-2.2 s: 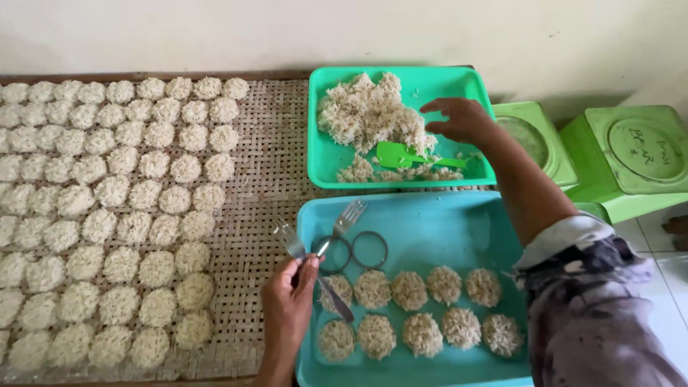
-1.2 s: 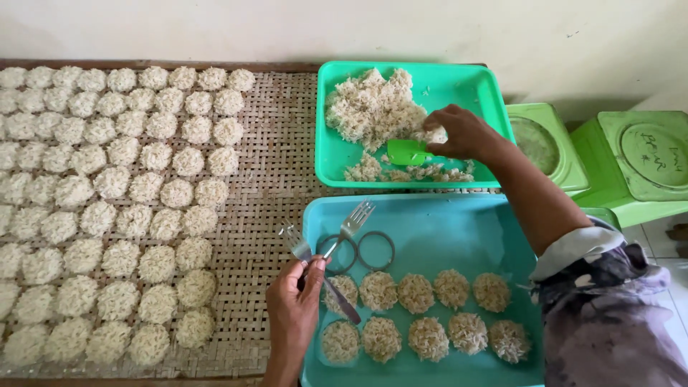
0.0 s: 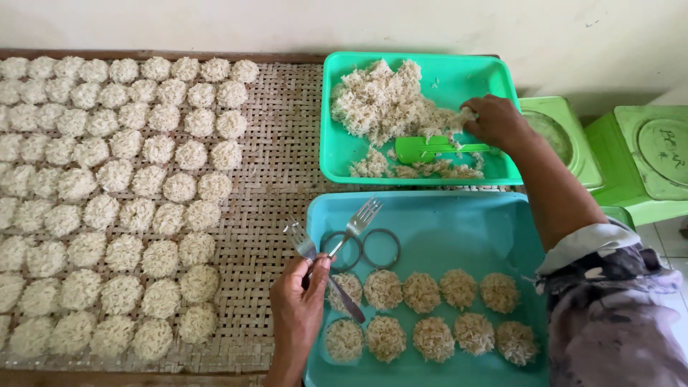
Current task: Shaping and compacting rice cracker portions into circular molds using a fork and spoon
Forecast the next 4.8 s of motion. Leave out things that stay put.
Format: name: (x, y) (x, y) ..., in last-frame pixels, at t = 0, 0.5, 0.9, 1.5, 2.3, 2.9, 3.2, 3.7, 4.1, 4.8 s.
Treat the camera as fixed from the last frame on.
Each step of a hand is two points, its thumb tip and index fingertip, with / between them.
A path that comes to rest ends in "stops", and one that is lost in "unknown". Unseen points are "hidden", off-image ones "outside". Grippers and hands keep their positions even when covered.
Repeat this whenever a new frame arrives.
shiny metal fork: (342, 241) (344, 242) (337, 234) (323, 236) (328, 235) stops
small clump of sticky rice: (467, 115) (466, 117) (446, 139) (338, 252) stops
clump of sticky rice: (371, 164) (371, 164) (371, 164) (371, 164) (371, 164) (351, 160) (353, 157) (372, 143) (390, 135) (382, 241)
left hand: (327, 264)/(331, 262) (329, 265)/(331, 261) (322, 258)/(329, 253) (310, 259)/(318, 251) (312, 260)/(320, 252) stops
right hand: (467, 127)/(463, 108) (468, 120)/(467, 114) (451, 143)/(442, 129) (348, 248)/(327, 240) (380, 147)/(380, 139) (337, 174)/(346, 154) (349, 167)/(346, 152) (377, 138)/(374, 124) (394, 133)/(393, 119) (393, 229)/(373, 230)

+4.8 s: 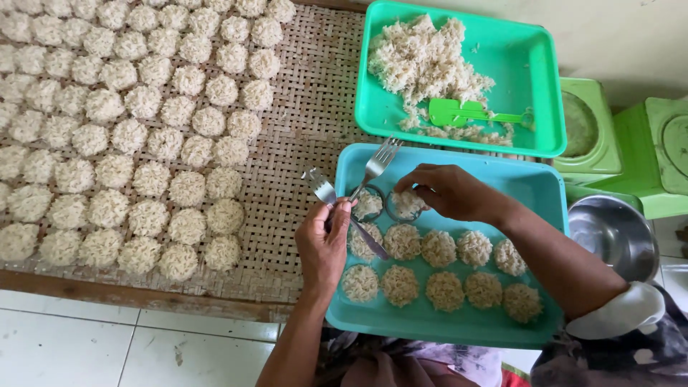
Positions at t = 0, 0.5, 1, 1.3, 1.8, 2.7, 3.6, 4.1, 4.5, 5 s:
metal fork: (348, 216) (347, 217) (346, 216) (347, 216) (346, 217) (347, 214) (461, 195) (496, 228) (495, 226) (481, 231)
shiny metal fork: (362, 184) (361, 185) (360, 186) (361, 186) (361, 185) (361, 185) (385, 221) (386, 225) stops
left hand: (344, 204)/(349, 200) (344, 205)/(348, 201) (344, 205)/(347, 200) (344, 205)/(348, 199) (345, 205)/(347, 200) (345, 205)/(349, 202) (380, 233)/(382, 219) (369, 233)/(372, 225) (369, 236)/(373, 230) (375, 237)/(378, 230)
right hand: (419, 190)/(399, 190) (423, 195)/(420, 200) (438, 181)/(408, 184) (427, 199)/(408, 170) (407, 199)/(402, 185) (409, 195)/(413, 196) (487, 218)/(482, 209) (542, 234)/(555, 229) (503, 230)/(499, 226) (485, 230)/(485, 227)

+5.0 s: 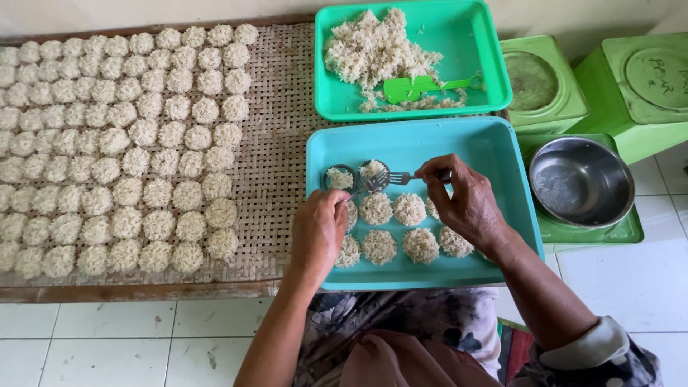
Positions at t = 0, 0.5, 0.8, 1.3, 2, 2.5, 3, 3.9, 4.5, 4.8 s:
metal fork: (424, 176) (415, 168) (418, 171) (420, 168) (414, 166) (409, 165) (415, 165) (413, 160) (408, 164) (406, 157)
shiny metal fork: (353, 195) (351, 194) (347, 183) (345, 182) (342, 183) (342, 181) (340, 179) (336, 189) (342, 183) (341, 189)
left hand: (341, 204)/(345, 198) (337, 202)/(342, 199) (336, 193)/(339, 188) (331, 191)/(335, 187) (327, 192)/(332, 188) (330, 191)/(333, 186) (324, 190)/(330, 183) (324, 195)/(329, 190) stops
right hand: (428, 175)/(426, 171) (427, 174)/(420, 171) (433, 179)/(426, 175) (434, 179)/(428, 175) (431, 173)/(421, 170) (423, 173)/(416, 170) (431, 168)/(424, 166) (431, 160)/(425, 159) (425, 167)/(418, 165) (420, 161)/(411, 159)

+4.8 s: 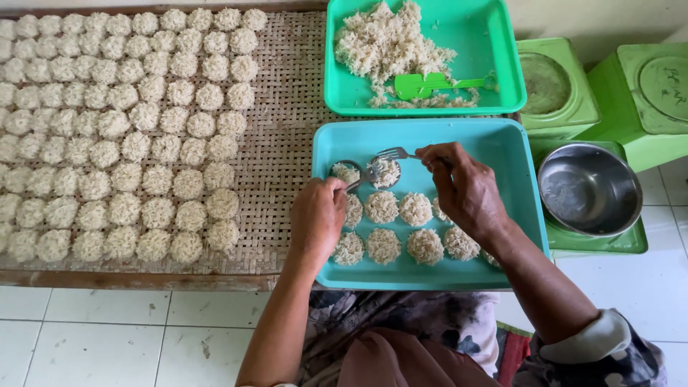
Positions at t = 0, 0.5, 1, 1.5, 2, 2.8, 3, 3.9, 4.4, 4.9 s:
metal fork: (421, 157) (407, 162) (419, 161) (425, 162) (415, 167) (407, 158) (413, 162) (428, 163) (423, 152) (419, 154)
shiny metal fork: (350, 186) (325, 191) (341, 188) (339, 186) (340, 192) (326, 191) (341, 190) (347, 188) stops
left hand: (339, 193)/(342, 187) (318, 201)/(320, 193) (331, 199)/(334, 192) (327, 197)/(332, 190) (329, 204)/(333, 196) (312, 201)/(317, 194) (330, 202)/(334, 196) (335, 200)/(339, 193) (333, 194)/(336, 188) (333, 195)/(336, 190)
right hand: (436, 161)/(427, 160) (422, 163)/(414, 161) (439, 163)/(432, 160) (448, 162)/(442, 160) (438, 166)/(431, 165) (419, 152)/(413, 150) (431, 155)/(422, 153) (454, 155)/(446, 154) (448, 151)/(436, 149) (440, 154)/(431, 153)

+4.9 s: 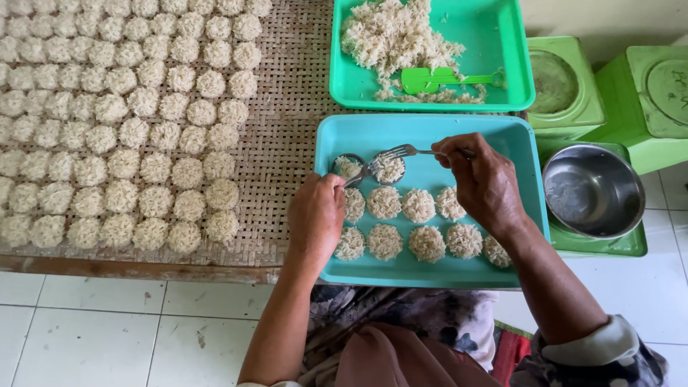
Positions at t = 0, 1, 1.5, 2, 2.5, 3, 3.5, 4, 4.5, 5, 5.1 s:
metal fork: (428, 152) (420, 167) (418, 164) (422, 158) (444, 162) (434, 150) (444, 151) (444, 162) (415, 156) (382, 153) (377, 152)
shiny metal fork: (350, 180) (340, 181) (343, 187) (348, 183) (355, 185) (356, 170) (349, 171) (327, 183) (314, 184) stops
left hand: (337, 190)/(340, 185) (330, 189)/(333, 182) (331, 197)/(335, 190) (336, 193)/(340, 187) (344, 196)/(347, 191) (346, 180)/(349, 175) (331, 181)/(337, 176) (311, 194)/(316, 186) (300, 199)/(304, 191) (294, 199)/(299, 191) (299, 201)/(303, 194)
right hand: (450, 152)/(441, 151) (442, 163)/(435, 162) (440, 162)/(432, 160) (447, 156)/(439, 155) (471, 158)/(465, 157) (455, 153)/(449, 152) (473, 156)/(464, 155) (471, 161)/(463, 161) (441, 152)/(433, 152) (404, 148)/(394, 147) (398, 149)/(389, 148)

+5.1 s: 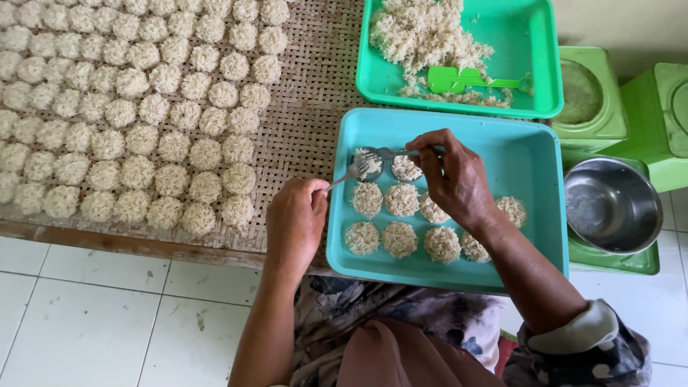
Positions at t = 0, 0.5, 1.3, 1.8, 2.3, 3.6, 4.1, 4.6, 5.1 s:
metal fork: (405, 152) (413, 151) (414, 152) (414, 152) (420, 159) (404, 154) (412, 150) (414, 153) (400, 148)
shiny metal fork: (335, 183) (342, 184) (346, 178) (349, 177) (345, 178) (333, 182) (337, 180) (339, 179) (333, 175)
left hand: (321, 194)/(325, 187) (327, 195)/(331, 188) (333, 186)/(338, 180) (336, 187)/(340, 182) (332, 189)/(337, 182) (320, 194)/(323, 188) (325, 192)/(327, 185) (325, 193)/(328, 186) (319, 185)/(323, 179)
right hand: (427, 150)/(418, 148) (439, 146)/(429, 143) (435, 150)/(427, 148) (430, 154)/(422, 150) (440, 154)/(436, 153) (427, 155)/(419, 153) (436, 153)/(425, 152) (437, 154)/(425, 153) (425, 152)/(414, 149)

